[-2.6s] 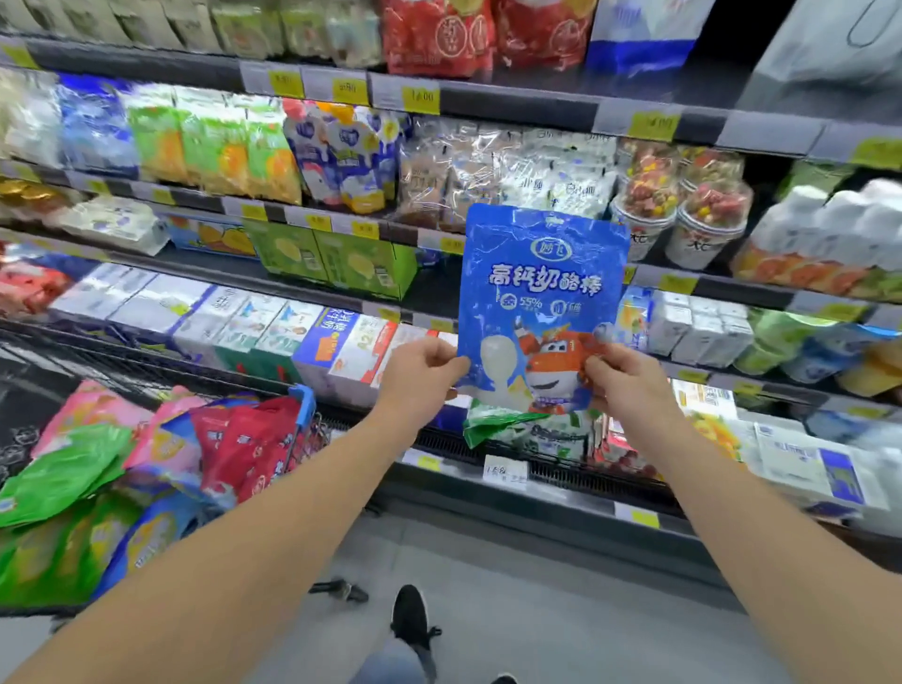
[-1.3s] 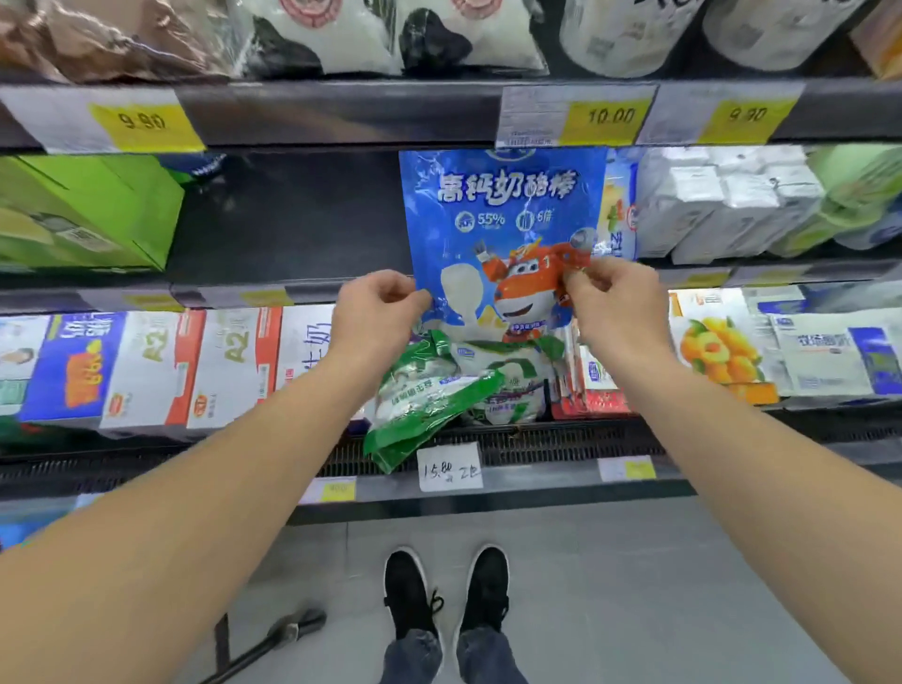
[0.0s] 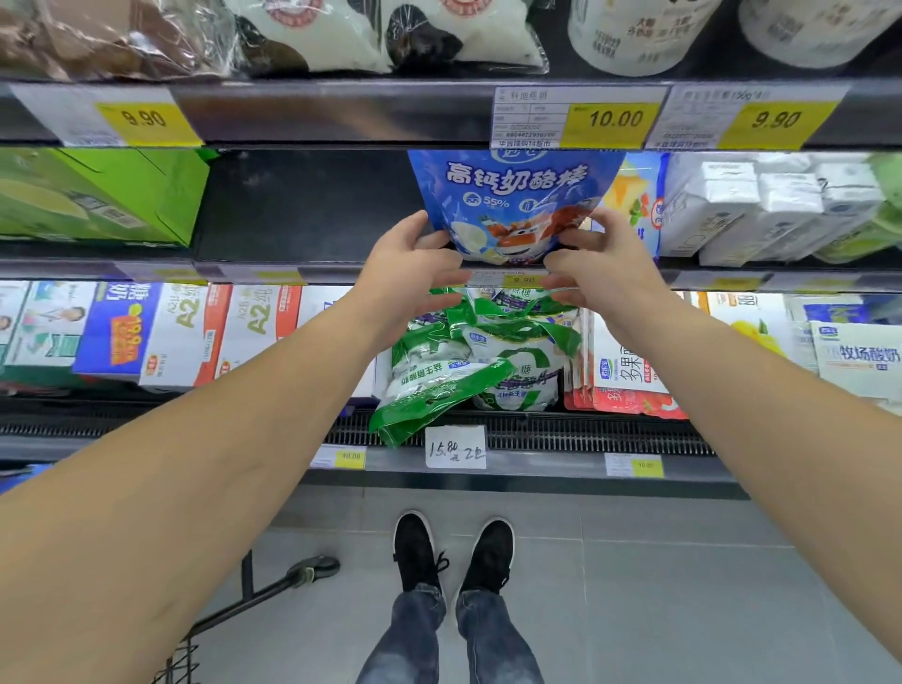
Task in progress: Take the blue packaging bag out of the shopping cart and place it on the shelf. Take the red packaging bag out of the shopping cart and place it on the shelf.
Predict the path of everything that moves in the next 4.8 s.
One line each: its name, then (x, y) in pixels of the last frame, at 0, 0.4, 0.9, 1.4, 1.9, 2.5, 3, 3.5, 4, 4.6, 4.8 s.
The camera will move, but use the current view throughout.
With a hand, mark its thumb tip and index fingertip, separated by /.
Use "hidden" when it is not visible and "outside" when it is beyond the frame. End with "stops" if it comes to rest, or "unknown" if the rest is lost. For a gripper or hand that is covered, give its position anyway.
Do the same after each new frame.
red cheese stick pouch: hidden hidden hidden outside outside outside outside (87, 599) (384, 471) (392, 372) (387, 351)
left hand: (456, 260)/(454, 213) (419, 300)/(398, 267) (150, 558)/(133, 497) outside outside outside outside outside unknown
right hand: (544, 258)/(563, 216) (499, 312)/(523, 262) (226, 512)/(226, 434) outside outside outside outside outside outside (392, 521)/(385, 526) (367, 443)/(374, 469)

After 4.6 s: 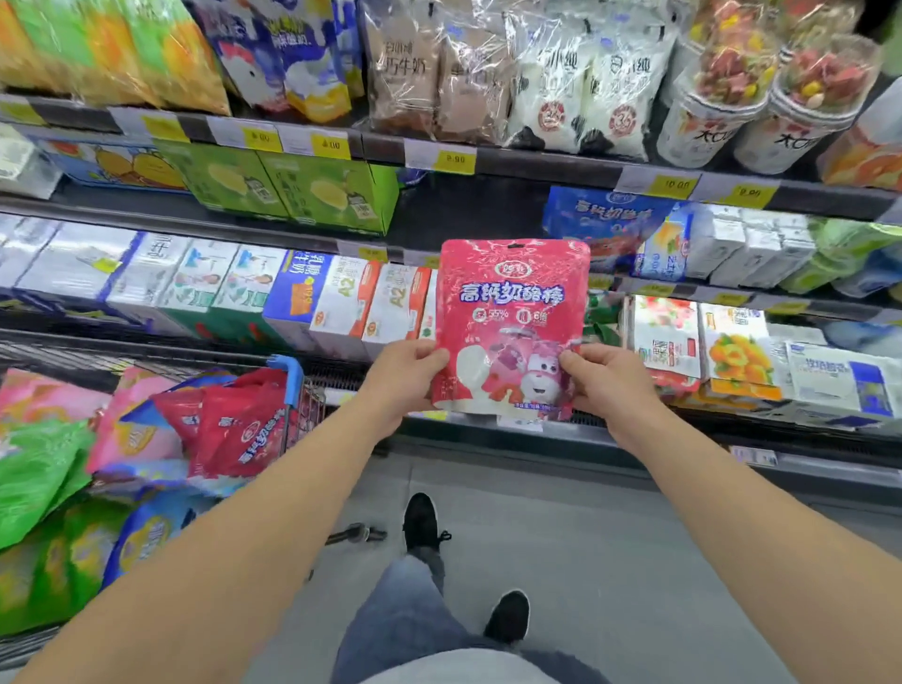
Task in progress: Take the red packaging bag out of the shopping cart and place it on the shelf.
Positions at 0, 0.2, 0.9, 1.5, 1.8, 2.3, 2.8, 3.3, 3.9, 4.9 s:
red cheese stick pouch: (509, 327) (494, 318) (498, 209) (501, 191) (505, 188) (507, 199) stops
red cheese stick pouch: (242, 435) (242, 435) (242, 435) (242, 435) (242, 435) (242, 435) (242, 435) (229, 438) (135, 460) (433, 288)
left hand: (445, 352)/(452, 367) (429, 331)/(433, 347) (432, 223)/(432, 236) (446, 239)/(442, 211) (462, 235)/(457, 202) (439, 257)/(428, 237) (299, 349)/(294, 333) (160, 472)/(155, 461) (112, 478)/(127, 466) (396, 337)/(406, 328)
right hand: (558, 356)/(550, 363) (530, 333)/(529, 352) (519, 221)/(511, 225) (505, 241)/(508, 220) (510, 233)/(519, 207) (478, 246)/(483, 231) (319, 315)/(310, 302) (235, 451)/(227, 442) (102, 428)/(106, 440) (492, 307)/(489, 320)

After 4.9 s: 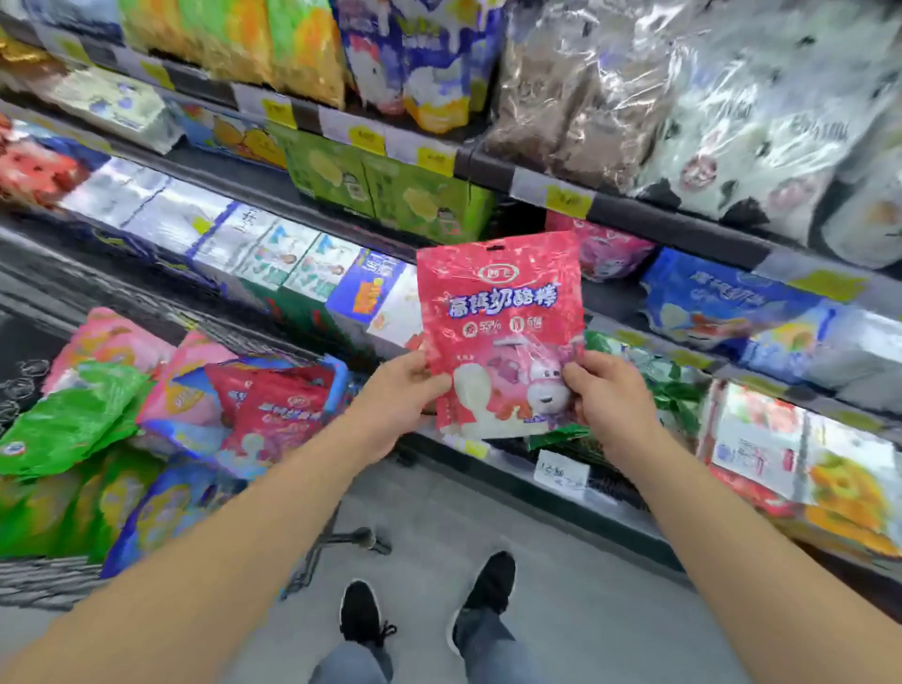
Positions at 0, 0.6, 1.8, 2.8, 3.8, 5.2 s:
red cheese stick pouch: (503, 336) (580, 282) (599, 243) hidden hidden hidden
red cheese stick pouch: hidden hidden hidden (250, 413) (230, 402) (589, 285)
left hand: (450, 382)/(464, 375) (516, 283)/(522, 294) (534, 277)/(549, 242) (236, 421)/(234, 409) (222, 408)/(226, 414) (541, 285)/(544, 292)
right hand: (565, 372)/(559, 388) (614, 321)/(622, 347) (585, 305)/(607, 265) (275, 412)/(267, 397) (223, 369)/(210, 368) (640, 301)/(625, 320)

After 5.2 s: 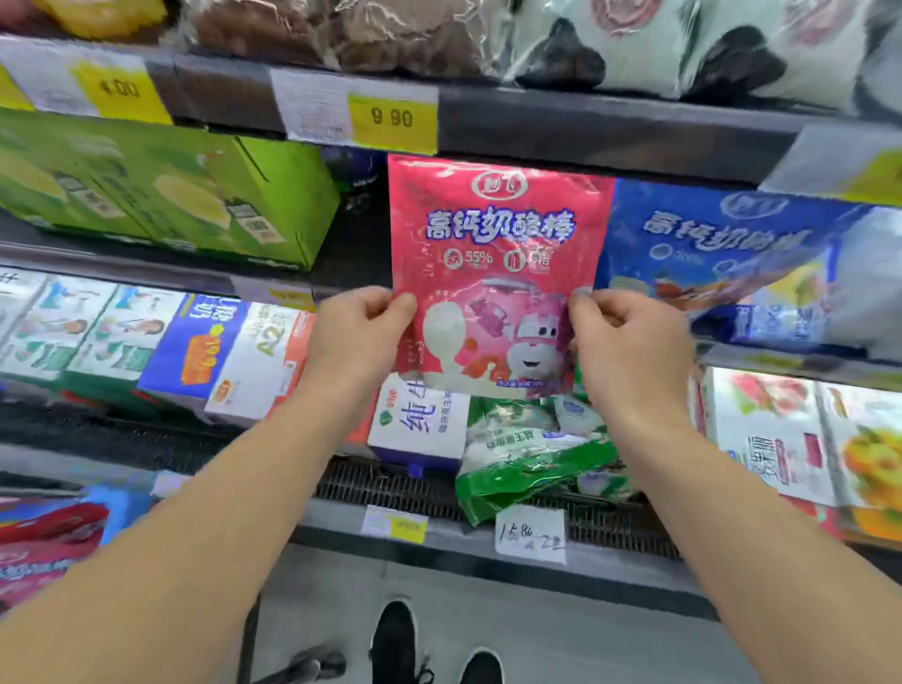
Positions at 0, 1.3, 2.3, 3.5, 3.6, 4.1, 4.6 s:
red cheese stick pouch: (496, 275) (498, 196) stops
left hand: (419, 291)/(429, 301) (403, 329)/(405, 291) outside outside outside outside outside
right hand: (582, 284)/(565, 319) (501, 350)/(515, 288) outside (9, 554)/(22, 552) outside/(1, 566) outside outside

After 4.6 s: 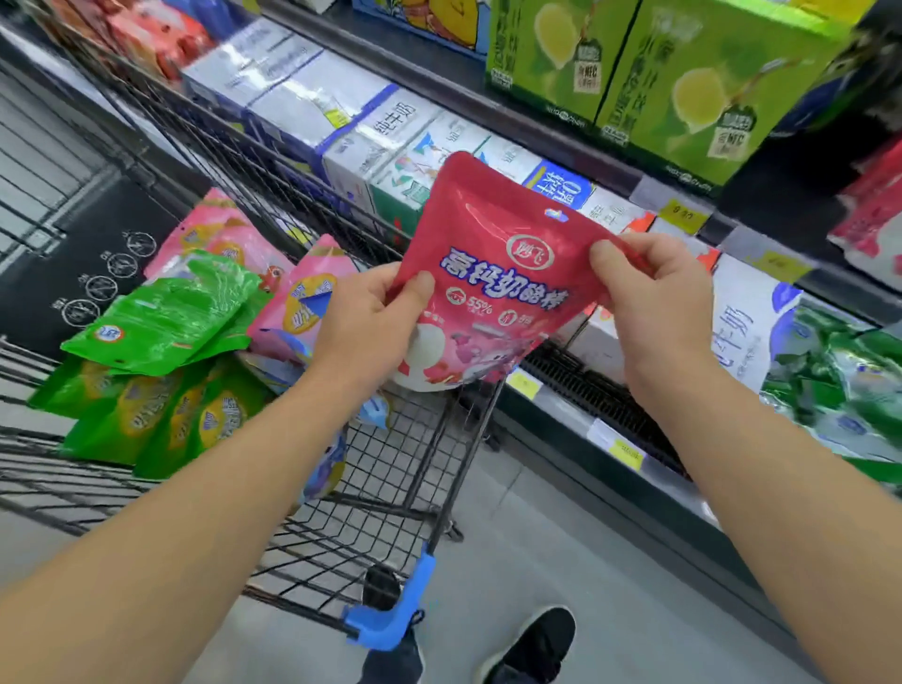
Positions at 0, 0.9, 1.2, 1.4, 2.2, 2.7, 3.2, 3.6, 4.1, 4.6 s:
red cheese stick pouch: (496, 279) outside outside outside outside outside outside stops
red cheese stick pouch: (463, 329) (463, 329) (463, 329) (463, 329) (463, 329) (463, 329) (463, 329) (463, 329) (410, 340) (412, 363)
left hand: (430, 270)/(444, 296) (857, 341)/(853, 360) (865, 287)/(874, 316) (890, 237)/(898, 263) (854, 265)/(862, 251) (870, 279)/(872, 242) (801, 381)/(775, 337) (667, 380)/(659, 348) (344, 352)/(339, 328) (309, 360)/(310, 331)
right hand: (594, 242)/(602, 250) outside outside outside outside outside (899, 400)/(881, 369) (749, 418)/(751, 387) (419, 351)/(418, 311) (416, 342)/(414, 342)

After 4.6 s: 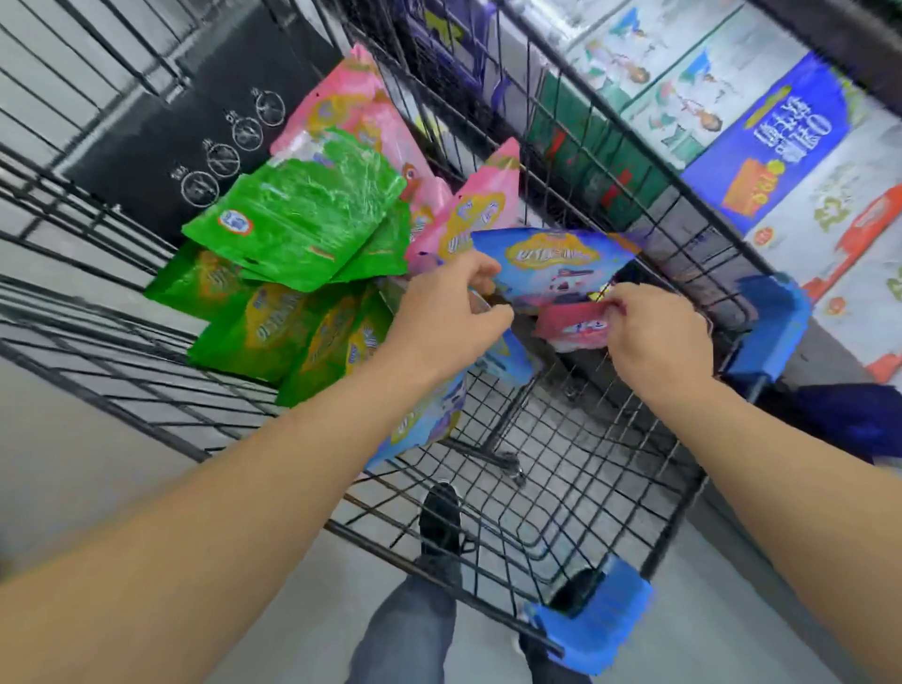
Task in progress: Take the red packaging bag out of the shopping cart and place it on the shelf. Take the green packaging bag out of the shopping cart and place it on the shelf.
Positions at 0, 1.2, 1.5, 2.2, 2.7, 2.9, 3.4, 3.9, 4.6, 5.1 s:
red cheese stick pouch: (578, 324) outside outside outside outside outside outside outside outside hidden
left hand: (504, 313)/(501, 274) outside outside outside outside outside outside outside outside (652, 396)/(640, 362)
right hand: (617, 308)/(605, 305) outside outside outside outside outside outside outside outside (797, 432)/(801, 370)

